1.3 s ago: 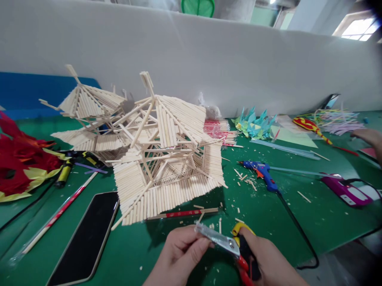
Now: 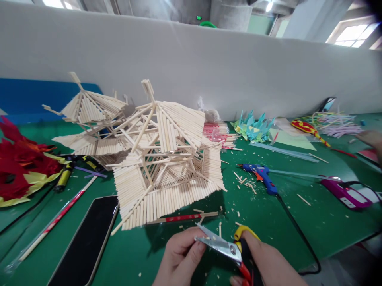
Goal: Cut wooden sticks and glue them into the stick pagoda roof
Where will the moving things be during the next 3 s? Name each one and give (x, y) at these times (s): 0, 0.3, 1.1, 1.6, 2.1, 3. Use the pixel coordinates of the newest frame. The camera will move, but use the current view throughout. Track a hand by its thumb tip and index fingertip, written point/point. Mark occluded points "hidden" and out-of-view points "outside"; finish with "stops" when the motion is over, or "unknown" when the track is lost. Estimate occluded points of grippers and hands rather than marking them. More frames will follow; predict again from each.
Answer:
scissors with red and yellow handles: (235, 252) (239, 241) (239, 253) (235, 251) (234, 253) (236, 255)
short wooden stick: (204, 239) (210, 246) (205, 244) hidden hidden (203, 239)
left hand: (205, 241)/(213, 243) (206, 243)/(212, 254) (206, 252)/(209, 245) unknown
right hand: (238, 280)/(239, 256) (240, 260)/(242, 248) (249, 280)/(242, 248) (240, 284)/(233, 239) (239, 282)/(237, 254) (243, 279)/(241, 261)

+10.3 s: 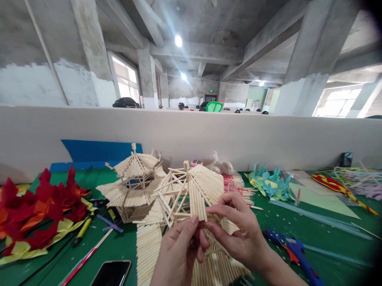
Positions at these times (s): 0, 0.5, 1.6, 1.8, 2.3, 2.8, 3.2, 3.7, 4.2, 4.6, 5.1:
short wooden stick: (205, 211) (205, 212) outside outside outside outside outside outside outside outside outside
left hand: (199, 218)/(205, 235) (201, 219)/(204, 236) outside outside outside outside outside outside outside outside outside
right hand: (211, 224)/(208, 213) (215, 226)/(208, 222) outside outside outside outside outside outside outside outside unknown

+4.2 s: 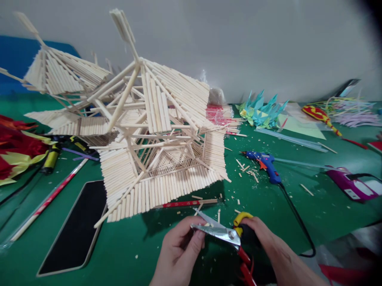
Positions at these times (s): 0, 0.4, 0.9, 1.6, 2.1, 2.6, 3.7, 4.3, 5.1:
scissors with red and yellow handles: (234, 238) (237, 245) (237, 246) (237, 247) (237, 246) (237, 250) (244, 242) (241, 253) (250, 197)
short wooden stick: (205, 226) (207, 232) (203, 235) (202, 236) (209, 237) (210, 237) (212, 229) (217, 248) (201, 224)
left hand: (204, 231)/(207, 227) (205, 239)/(213, 236) (207, 238)/(216, 243) (209, 236)/(218, 243) (213, 238)/(216, 244) (211, 239)/(217, 244) (210, 231)/(215, 241) (217, 251)/(222, 259) unknown
right hand: (246, 270)/(235, 233) (245, 269)/(241, 254) unknown

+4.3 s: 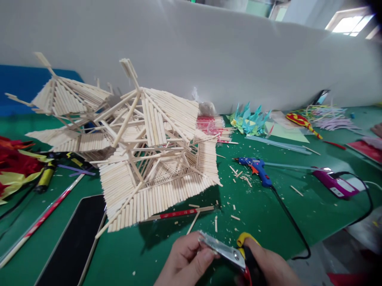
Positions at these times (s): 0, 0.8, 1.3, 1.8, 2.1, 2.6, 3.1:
scissors with red and yellow handles: (239, 259) (241, 200) (217, 196) hidden hidden hidden hidden
short wooden stick: (213, 251) (195, 223) (176, 194) (162, 139) (158, 136) stops
right hand: (244, 273)/(240, 261) (248, 214)/(246, 196) (181, 206)/(166, 168) (167, 149)/(154, 120) (168, 145)/(152, 122) (169, 146)/(164, 127) (177, 145)/(161, 136)

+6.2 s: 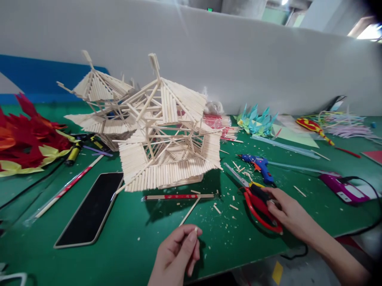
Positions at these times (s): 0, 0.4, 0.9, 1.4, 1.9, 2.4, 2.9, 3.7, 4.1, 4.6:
scissors with red and yellow handles: (249, 189) (262, 213) (268, 213) (274, 216) (236, 225) (233, 224) (233, 227) (235, 236) (234, 236) (237, 242)
short wooden stick: (196, 230) (198, 223) (252, 238) (203, 207) (204, 209) (204, 209) (203, 209) (206, 216) (208, 217) (208, 222)
left hand: (200, 231)/(201, 235) (200, 221)/(203, 225) (251, 235)/(257, 247) (203, 208)/(207, 218) (204, 211)/(209, 211) (203, 211)/(206, 211) (201, 212)/(207, 211) (208, 219)/(212, 228) (210, 219)/(214, 231) (212, 222)/(216, 240)
right hand: (269, 201)/(260, 192) (264, 236)/(259, 213) (274, 230)/(268, 200) (276, 235)/(276, 205) (250, 247)/(242, 211) (244, 246)/(236, 218) (243, 244)/(235, 223) (242, 251)/(234, 230) (241, 248)/(235, 234) (245, 255)/(236, 235)

